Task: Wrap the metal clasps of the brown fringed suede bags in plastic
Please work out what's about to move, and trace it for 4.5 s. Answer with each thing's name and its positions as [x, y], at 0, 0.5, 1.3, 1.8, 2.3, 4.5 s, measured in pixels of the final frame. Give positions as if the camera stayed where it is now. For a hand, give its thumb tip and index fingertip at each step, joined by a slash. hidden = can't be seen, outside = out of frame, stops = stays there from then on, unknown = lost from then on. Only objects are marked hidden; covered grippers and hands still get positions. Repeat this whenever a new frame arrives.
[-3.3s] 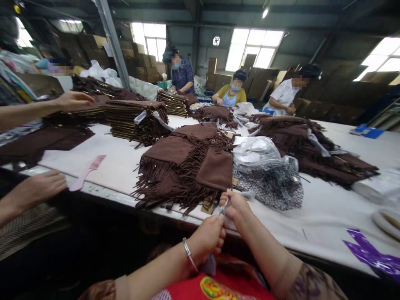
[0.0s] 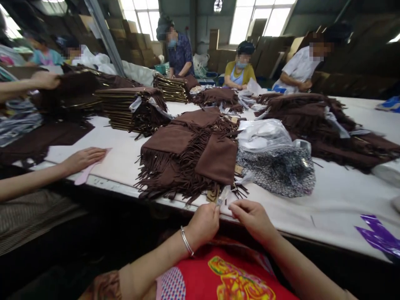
brown fringed suede bag: [217, 160] [217, 159] [217, 160] [217, 159] [215, 159] [198, 167]
clear plastic sleeve: [222, 203] [221, 199] [221, 207] [215, 221] [220, 216] hidden
left hand: [220, 206]/[221, 216] [213, 211]/[216, 213] [223, 207]/[223, 219] [221, 204]/[221, 212] [222, 201]/[225, 215] [199, 174]/[204, 172]
right hand: [233, 205]/[235, 214] [219, 201]/[227, 213] [221, 205]/[224, 213] [222, 200]/[222, 202] [221, 200]/[217, 197] [228, 180]/[220, 169]

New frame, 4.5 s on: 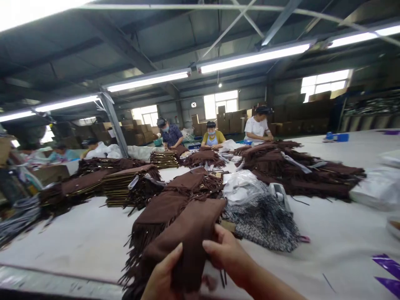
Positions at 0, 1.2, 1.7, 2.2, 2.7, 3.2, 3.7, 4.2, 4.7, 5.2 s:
brown fringed suede bag: [188, 236] [190, 175] [188, 183] stops
brown fringed suede bag: [159, 209] [159, 209] [174, 213] [162, 212] [161, 214] [175, 253] [181, 250] [177, 258] [160, 242] [173, 221]
left hand: [183, 244]/[191, 241] [202, 184]/[199, 183] [182, 207]/[180, 204] [186, 221]/[184, 218] [178, 224]/[181, 224] [148, 279]/[146, 271] [168, 247]/[167, 243] [153, 255]/[147, 271] [128, 241]/[129, 230] [134, 211]/[149, 205]

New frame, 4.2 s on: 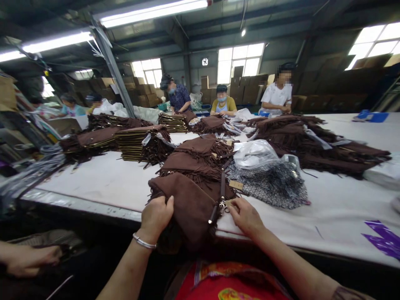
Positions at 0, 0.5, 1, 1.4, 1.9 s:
brown fringed suede bag: [188, 203] [174, 190] [186, 175] [172, 171] [168, 137]
left hand: [171, 197]/[167, 207] [152, 182]/[151, 174] [158, 156]/[171, 153] [155, 154]/[167, 153] [160, 119]/[167, 121]
right hand: [230, 206]/[230, 206] [236, 211]/[235, 216] [209, 212]/[209, 218] [224, 251]/[212, 227] [214, 207]/[209, 213]

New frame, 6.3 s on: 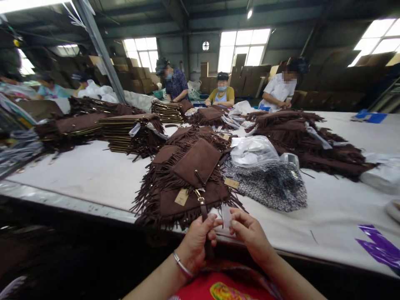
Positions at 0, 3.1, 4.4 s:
clear plastic sleeve: [226, 218] [231, 237] [238, 265]
left hand: [214, 214]/[215, 218] [211, 207]/[208, 213] [209, 216]/[209, 220]
right hand: [231, 222]/[233, 229] [291, 208]/[292, 225] [221, 233]/[219, 236]

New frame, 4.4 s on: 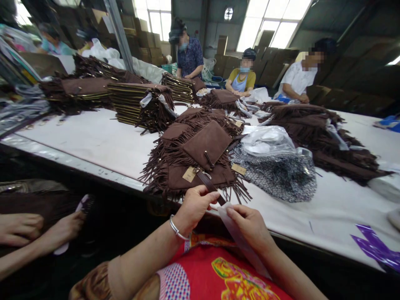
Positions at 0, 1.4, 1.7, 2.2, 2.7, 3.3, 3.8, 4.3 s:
clear plastic sleeve: [241, 238] [246, 244] [246, 234] [236, 216] [233, 213] [225, 210] [216, 212] [206, 213]
left hand: [219, 193]/[218, 196] [206, 172]/[209, 175] [215, 175]/[213, 175] [216, 178]/[215, 181] [216, 175]/[215, 177] [214, 179]/[215, 180] [213, 176]/[214, 178] [216, 195]/[215, 198]
right hand: [228, 209]/[224, 212] [233, 212]/[233, 224] [229, 196]/[229, 205] [218, 178]/[218, 186] [221, 180]/[221, 188] [216, 175]/[217, 184] [213, 177]/[217, 180] [215, 177]/[215, 179]

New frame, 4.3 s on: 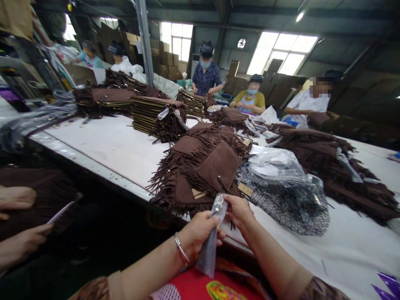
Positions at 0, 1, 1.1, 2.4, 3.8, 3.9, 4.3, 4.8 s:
clear plastic sleeve: [212, 233] [212, 219] [213, 218] [202, 240] hidden hidden hidden [215, 211]
left hand: [224, 215]/[222, 219] [213, 218]/[212, 230] [212, 219]/[212, 228] [217, 216]/[217, 223] unknown
right hand: [223, 196]/[222, 197] [221, 195]/[222, 199] [223, 196]/[223, 201] [217, 214]/[211, 216] unknown

